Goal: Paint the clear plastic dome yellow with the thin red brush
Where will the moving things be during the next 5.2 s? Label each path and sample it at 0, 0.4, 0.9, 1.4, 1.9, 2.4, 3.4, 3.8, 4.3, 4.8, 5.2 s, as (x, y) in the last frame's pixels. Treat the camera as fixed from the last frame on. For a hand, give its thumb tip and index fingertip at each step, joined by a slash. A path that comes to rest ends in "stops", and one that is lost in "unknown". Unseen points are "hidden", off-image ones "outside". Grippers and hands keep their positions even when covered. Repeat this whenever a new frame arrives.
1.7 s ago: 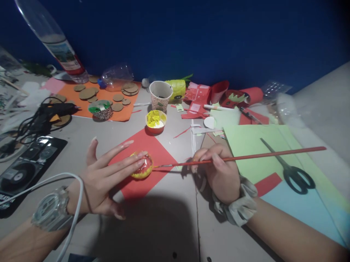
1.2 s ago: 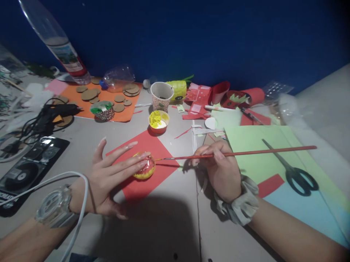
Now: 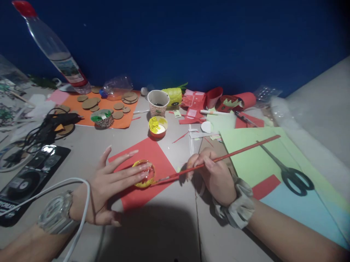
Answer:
thin red paintbrush: (217, 159) (216, 159) (221, 154) (219, 159) (223, 157) (233, 146) (211, 159) (214, 156) (210, 157) (215, 153) (211, 155)
left hand: (126, 220)/(145, 173) (125, 223)/(145, 174) (124, 225)/(145, 173) (123, 230)/(146, 173) (124, 233)/(146, 173) (123, 239)/(145, 172) (126, 226)/(142, 169) (125, 227)/(142, 169) (128, 225)/(143, 169) (126, 232)/(142, 170) (126, 232)/(142, 170)
right hand: (205, 154)/(202, 164) (205, 153)/(202, 163) (208, 150)/(205, 161) (207, 152)/(204, 164) (210, 152)/(205, 163) (226, 134)/(223, 144) (204, 152)/(203, 162) (209, 149)/(205, 160) (208, 149)/(204, 159) (211, 147)/(209, 157) (208, 147)/(205, 158)

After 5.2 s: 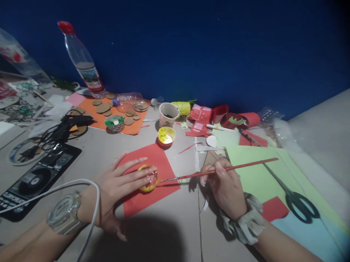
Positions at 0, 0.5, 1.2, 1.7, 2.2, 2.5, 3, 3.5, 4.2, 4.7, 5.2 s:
thin red paintbrush: (218, 170) (221, 168) (230, 165) (214, 166) (216, 166) (214, 167) (214, 168) (215, 168) (214, 168) (245, 160) (227, 127)
clear plastic dome with yellow-painted rim: (148, 178) (148, 178) (146, 183) (146, 182) (146, 182) (147, 182) (147, 182) (147, 182) (147, 183) (141, 172) (139, 172)
red square paper sheet: (147, 178) (147, 178) (146, 180) (147, 181) (148, 181) (148, 181) (148, 181) (148, 181) (148, 181) (142, 173) (141, 173)
left hand: (130, 240)/(151, 178) (131, 243)/(152, 177) (129, 232)/(147, 178) (141, 250)/(145, 187) (137, 221)/(147, 185) (138, 225)/(148, 183) (137, 242)/(147, 182) (137, 240)/(146, 182) (137, 252)/(147, 182) (129, 231)/(142, 169) (129, 218)/(142, 167)
right hand: (216, 162)/(212, 173) (217, 161)/(212, 170) (224, 155)/(214, 163) (214, 159)/(206, 166) (211, 160)/(208, 170) (212, 160)/(207, 169) (210, 161)/(206, 170) (213, 160)/(210, 170) (211, 160)/(208, 171) (225, 149)/(216, 153) (193, 127)/(194, 136)

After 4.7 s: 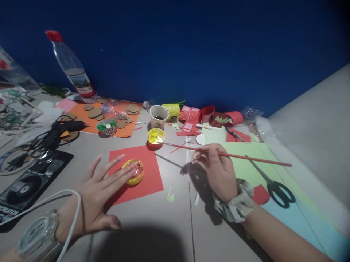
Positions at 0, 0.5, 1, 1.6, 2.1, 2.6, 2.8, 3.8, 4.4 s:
thin red paintbrush: (225, 154) (209, 125) (202, 130) (211, 127) (202, 151) (186, 156) stops
left hand: (122, 229)/(134, 170) (122, 217)/(135, 168) (122, 215)/(134, 169) (121, 214)/(135, 168) (119, 214)/(135, 168) (119, 210)/(135, 169) (119, 210)/(135, 169) (120, 212)/(135, 168) (120, 213)/(135, 168)
right hand: (209, 145)/(202, 150) (180, 127)/(182, 135) (175, 132)/(178, 141) (181, 128)/(182, 135) (198, 141)/(199, 152) (185, 149)/(187, 158) stops

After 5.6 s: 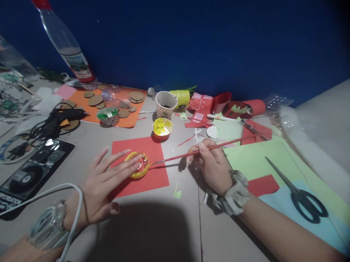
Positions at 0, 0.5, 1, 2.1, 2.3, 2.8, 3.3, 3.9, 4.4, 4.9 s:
thin red paintbrush: (196, 152) (197, 152) (198, 151) (222, 165) (224, 167) (218, 161) (215, 156) (215, 154) (213, 153) (207, 156)
left hand: (120, 210)/(138, 164) (121, 211)/(139, 163) (123, 209)/(137, 163) (136, 208)/(136, 161) (136, 207)/(136, 161) (133, 204)/(136, 162) (128, 205)/(136, 164) (128, 208)/(135, 162) (130, 235)/(136, 163) (127, 211)/(135, 163)
right hand: (200, 142)/(200, 154) (200, 143)/(200, 154) (202, 141)/(203, 154) (202, 160)/(199, 170) (201, 163)/(198, 172) (203, 155)/(200, 163) (205, 149)/(201, 159) (207, 145)/(202, 156) (206, 146)/(201, 155) (201, 146)/(199, 157)

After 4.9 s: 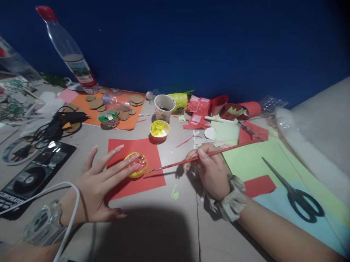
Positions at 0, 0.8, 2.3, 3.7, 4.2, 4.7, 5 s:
thin red paintbrush: (203, 156) (204, 156) (211, 154) (212, 157) stops
left hand: (127, 211)/(135, 164) (126, 214)/(136, 164) (128, 219)/(140, 164) (127, 217)/(139, 163) stops

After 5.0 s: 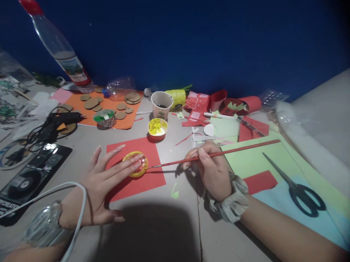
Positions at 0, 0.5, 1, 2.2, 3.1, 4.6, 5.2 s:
thin red paintbrush: (213, 155) (212, 156) (213, 154) (244, 195) (222, 159) (222, 154) (220, 153)
left hand: (125, 220)/(137, 163) (126, 222)/(137, 163) (126, 218)/(137, 164) (129, 214)/(138, 164) (128, 214)/(137, 164) (130, 213)/(137, 162) (130, 212)/(138, 163)
right hand: (199, 148)/(196, 159) (197, 151)/(194, 161) (200, 148)/(197, 158) (197, 187)/(187, 190) (205, 151)/(201, 161) (207, 148)/(201, 158) (207, 147)/(202, 158)

